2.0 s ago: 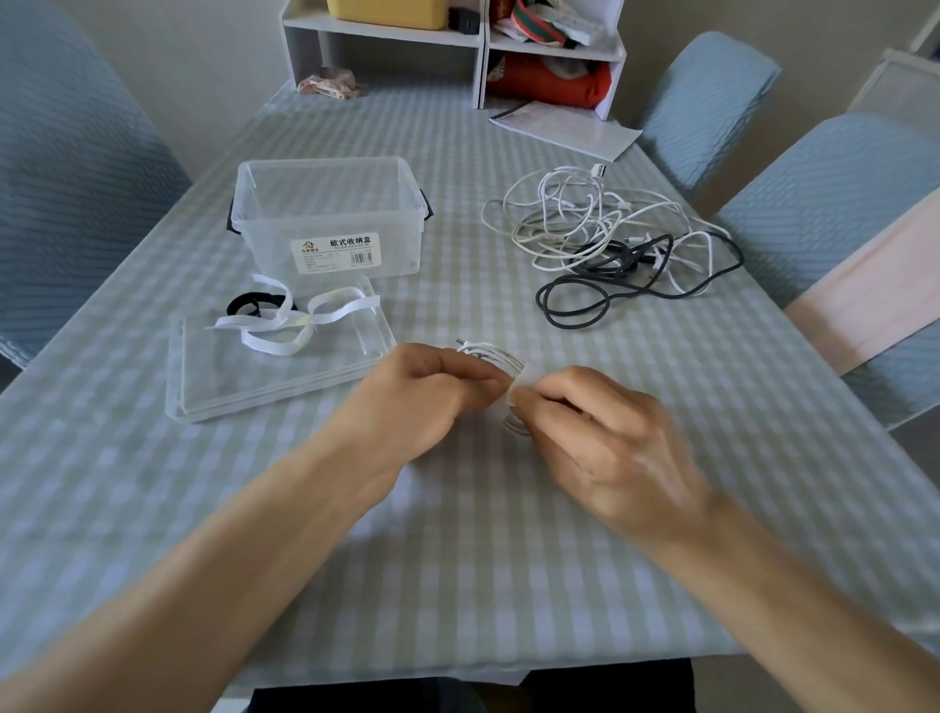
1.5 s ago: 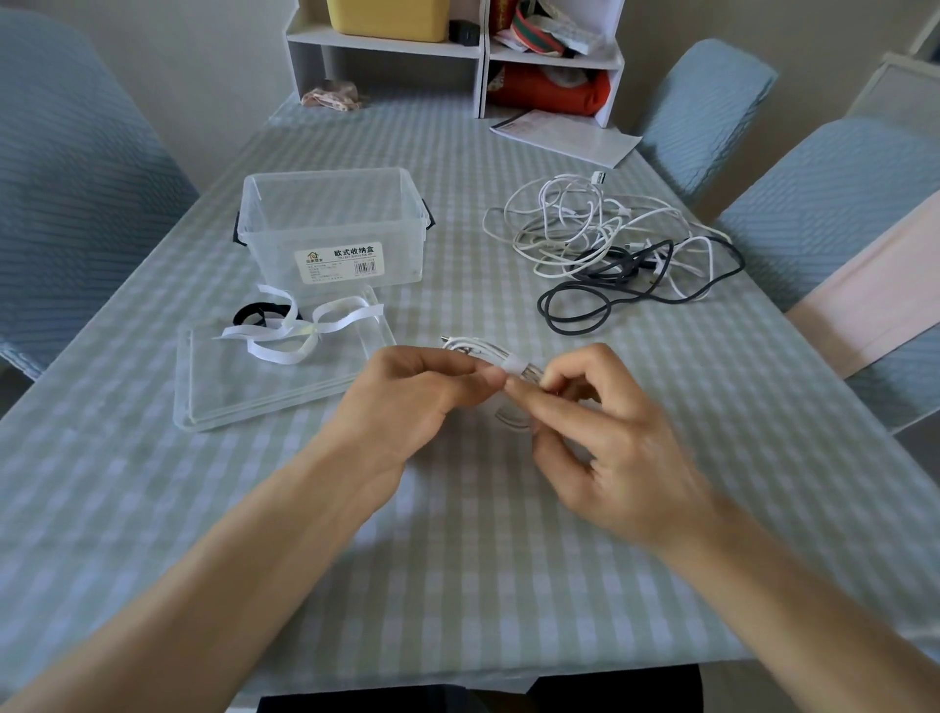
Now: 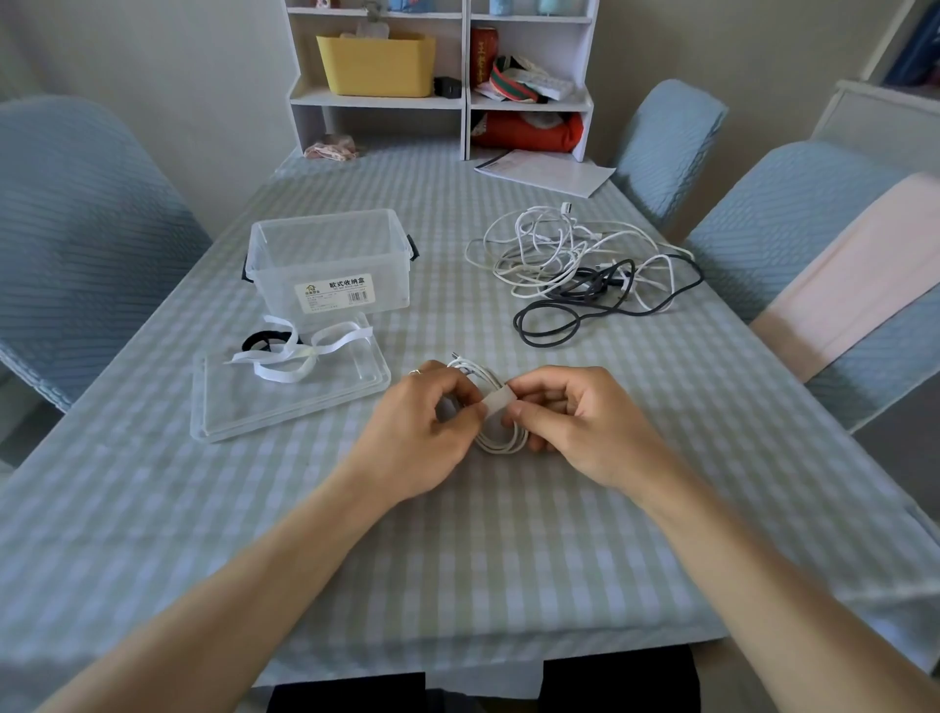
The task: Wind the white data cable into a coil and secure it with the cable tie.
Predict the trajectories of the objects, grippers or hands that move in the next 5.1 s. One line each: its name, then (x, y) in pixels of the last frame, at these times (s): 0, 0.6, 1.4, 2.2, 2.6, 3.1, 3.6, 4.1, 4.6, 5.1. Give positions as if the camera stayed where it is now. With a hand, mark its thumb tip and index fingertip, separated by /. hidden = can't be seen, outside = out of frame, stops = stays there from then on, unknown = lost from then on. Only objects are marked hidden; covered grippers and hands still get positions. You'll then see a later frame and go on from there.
coiled white data cable with tie: (492, 404) (458, 378) (402, 348) (434, 395) (440, 400) (447, 404) (447, 395) (451, 399) (429, 387) (429, 390)
left hand: (483, 403)/(481, 413) (419, 363)/(430, 348) (374, 326)/(388, 337) (447, 409)/(437, 394) (425, 429)/(450, 413) (429, 417)/(452, 411) (405, 420)/(442, 404) (409, 420)/(444, 400) (387, 433)/(442, 410) (387, 428)/(454, 403)
right hand: (509, 408)/(498, 397) (515, 355)/(502, 355) (417, 329)/(403, 316) (455, 387)/(469, 401) (447, 402)/(444, 394) (451, 393)/(456, 399) (453, 374)/(457, 383) (462, 357)/(468, 366) (452, 396)/(462, 404) (459, 410)/(467, 415)

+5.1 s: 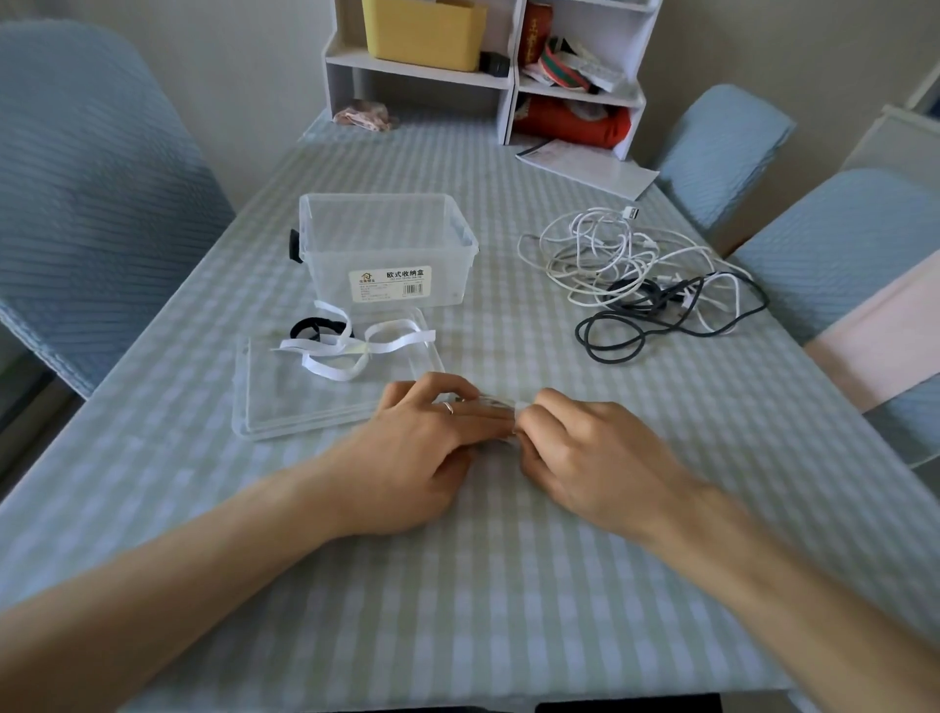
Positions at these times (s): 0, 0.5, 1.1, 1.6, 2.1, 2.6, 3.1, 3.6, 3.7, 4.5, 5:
coiled white data cable with tie: (499, 407) (496, 411) (513, 438) (523, 428) (564, 394) (561, 387) (558, 398) (573, 381) (571, 384) (572, 373) (567, 352)
left hand: (456, 447)/(525, 424) (457, 453)/(514, 439) (472, 452)/(499, 439) (479, 394)/(498, 397) (522, 363)/(551, 348) (512, 349)/(530, 324) (509, 363)/(522, 374) (522, 360)/(533, 368) (520, 360)/(532, 369) (531, 366)/(543, 382) (511, 344)/(526, 355)
right hand: (528, 431)/(538, 438) (529, 444)/(537, 452) (543, 487)/(504, 454) (544, 430)/(516, 399) (557, 399)/(559, 396) (558, 396)/(547, 391) (560, 407)/(538, 389) (571, 393)/(560, 390) (573, 393)/(554, 393) (590, 366)/(554, 374) (565, 353)/(574, 366)

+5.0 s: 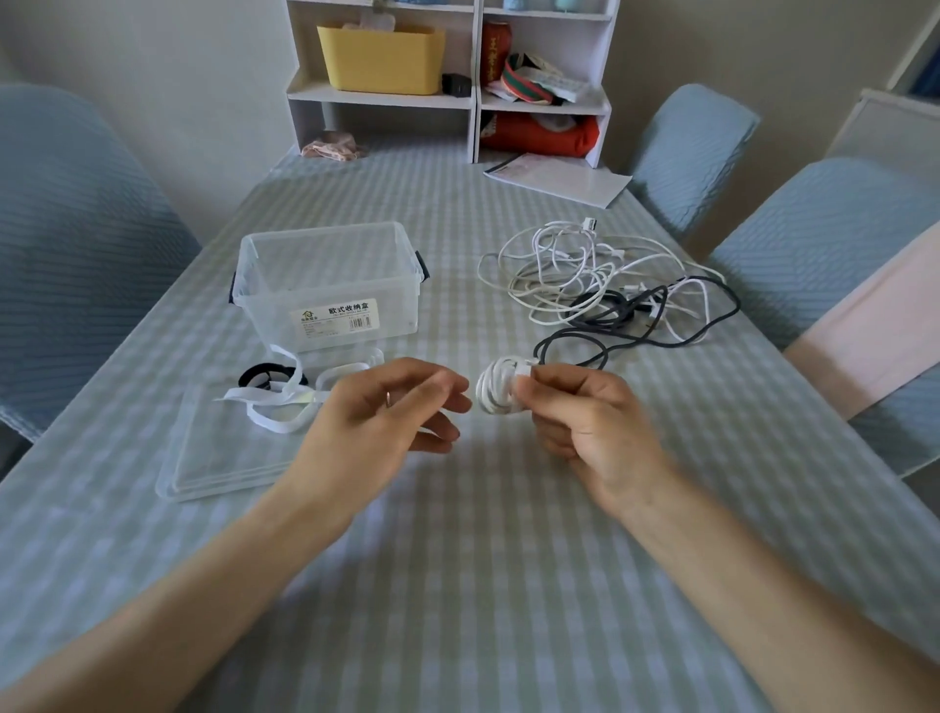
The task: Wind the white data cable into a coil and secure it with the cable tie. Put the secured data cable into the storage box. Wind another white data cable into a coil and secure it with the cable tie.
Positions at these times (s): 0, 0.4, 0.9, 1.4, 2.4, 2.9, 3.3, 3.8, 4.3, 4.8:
coiled white data cable with tie: (507, 385) (484, 408) (488, 403) (484, 389) (467, 413) (331, 277) (346, 275) hidden hidden hidden
long white data cable: (557, 288) (557, 288) (557, 288) (557, 288) (557, 288) (557, 288) (557, 288) (557, 288) (557, 288) (576, 294)
left hand: (447, 381)/(465, 390) (445, 397)/(455, 401) (451, 402)/(462, 400) (442, 401)/(453, 400) (414, 398)/(433, 383) (272, 278)/(289, 262) (307, 253)/(314, 255) (390, 289)/(404, 294) (551, 349)/(558, 345) (568, 318)/(571, 324)
right hand: (505, 386)/(514, 400) (487, 412)/(488, 422) (488, 398)/(484, 409) (508, 385)/(514, 394) (486, 433)/(502, 398) (477, 351)/(476, 328) (441, 281)/(440, 277) (532, 331)/(534, 321) (647, 388)/(647, 391) (668, 372)/(662, 376)

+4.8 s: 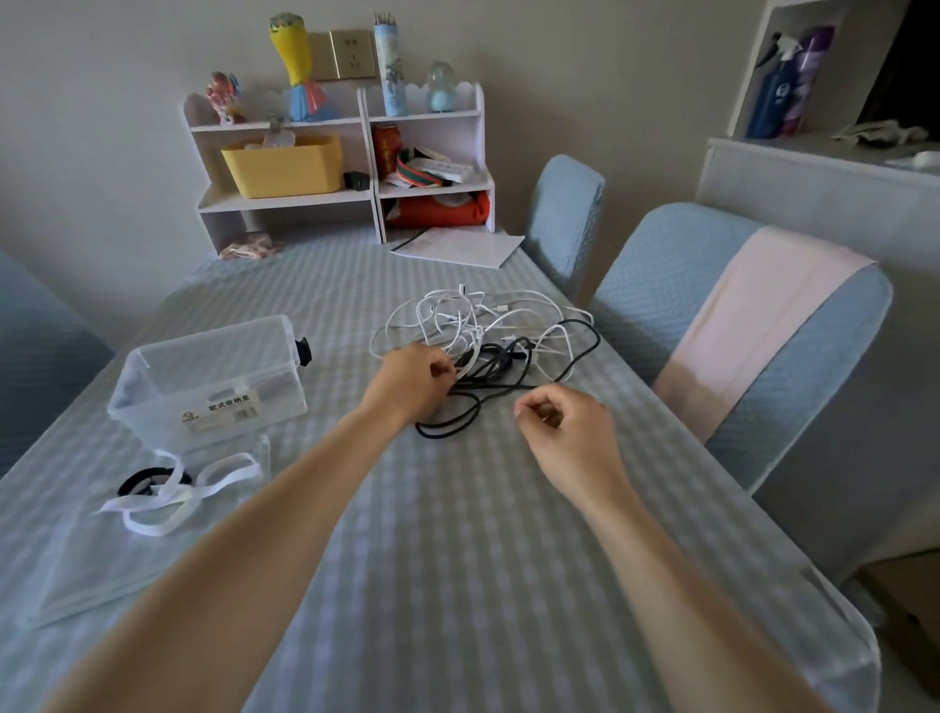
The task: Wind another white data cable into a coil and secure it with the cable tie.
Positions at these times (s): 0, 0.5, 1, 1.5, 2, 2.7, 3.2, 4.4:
long white data cable: (458, 350) (430, 366) (380, 455) (391, 482) (429, 495) (417, 560) (424, 600) (349, 451)
black cable: (496, 369) (496, 369) (495, 385) (535, 392) stops
left hand: (446, 374)/(451, 379) (397, 375)/(405, 375) (295, 458)/(294, 490) (281, 411)/(248, 457) (393, 515)/(374, 561) (347, 432)/(354, 423) (351, 403)/(357, 415) (266, 423)/(281, 435)
right hand: (522, 410)/(514, 416) (495, 407)/(503, 369) (431, 454)/(455, 469) (447, 477)/(464, 487) (455, 489)/(450, 488) (512, 482)/(464, 441) (468, 441)/(453, 432) (390, 424)/(386, 433)

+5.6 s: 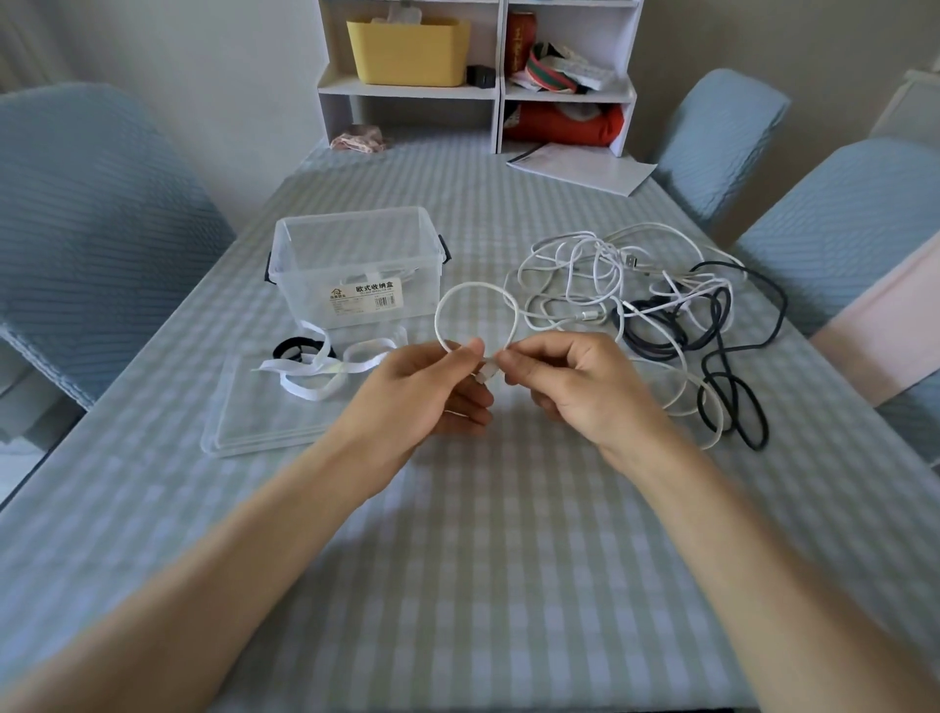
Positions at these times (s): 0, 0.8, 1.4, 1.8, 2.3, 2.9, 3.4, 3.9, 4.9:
long white data cable: (485, 341) (446, 332) (480, 359) (463, 349) (469, 368) (498, 341) (498, 335) (461, 347) (480, 406)
left hand: (478, 342)/(489, 373) (439, 337)/(438, 340) (463, 355)/(471, 360) (454, 344)/(465, 343) (461, 329)/(445, 376) (471, 338)/(485, 345) (465, 321)/(489, 322) (423, 302)/(426, 364) (463, 334)/(455, 376)
right hand: (496, 355)/(493, 364) (499, 417)/(505, 419) (557, 336)/(557, 323) (540, 339)/(529, 314) (567, 317)/(561, 317) (528, 340)/(531, 341) (526, 347)/(536, 336) (528, 351)/(516, 358) (533, 348)/(528, 349)

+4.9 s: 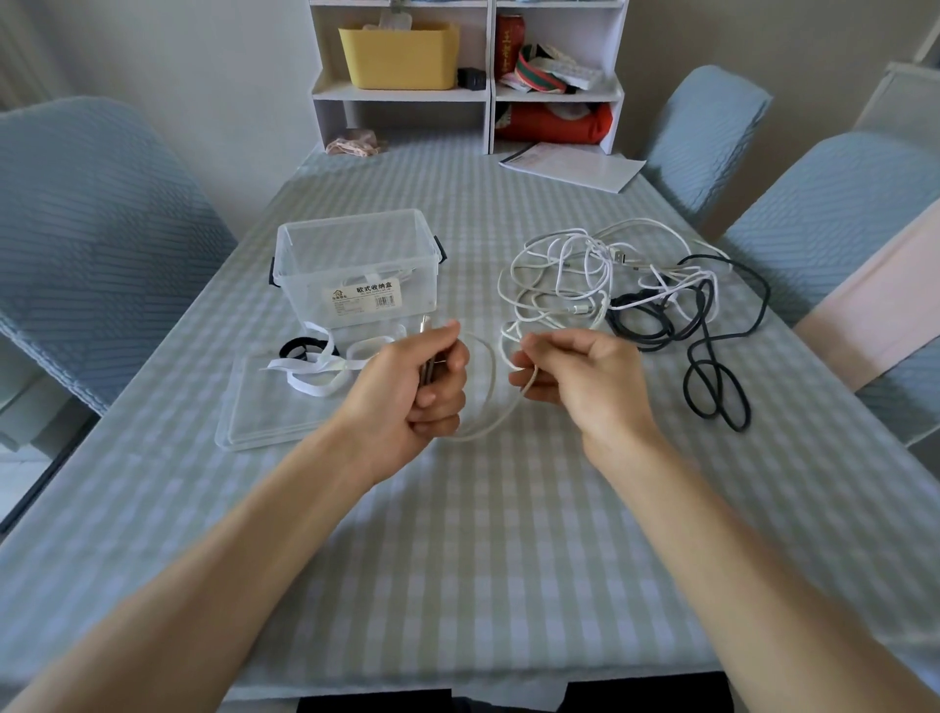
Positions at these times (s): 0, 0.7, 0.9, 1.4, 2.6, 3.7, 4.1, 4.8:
long white data cable: (477, 397) (458, 392) (465, 396) (472, 382) (477, 402) (470, 410) (493, 360) (522, 376)
left hand: (459, 329)/(453, 369) (423, 320)/(452, 358) (447, 336)/(464, 380) (465, 347)/(436, 383) (473, 344)/(464, 394) (457, 372)/(419, 388) (407, 334)/(396, 350) (460, 351)/(449, 373)
right hand: (526, 341)/(521, 342) (484, 371)/(486, 352) (485, 370)/(490, 346) (507, 352)/(502, 329) (500, 345)/(491, 335) (506, 349)/(494, 356) (578, 307)/(575, 345) (618, 246)/(624, 189)

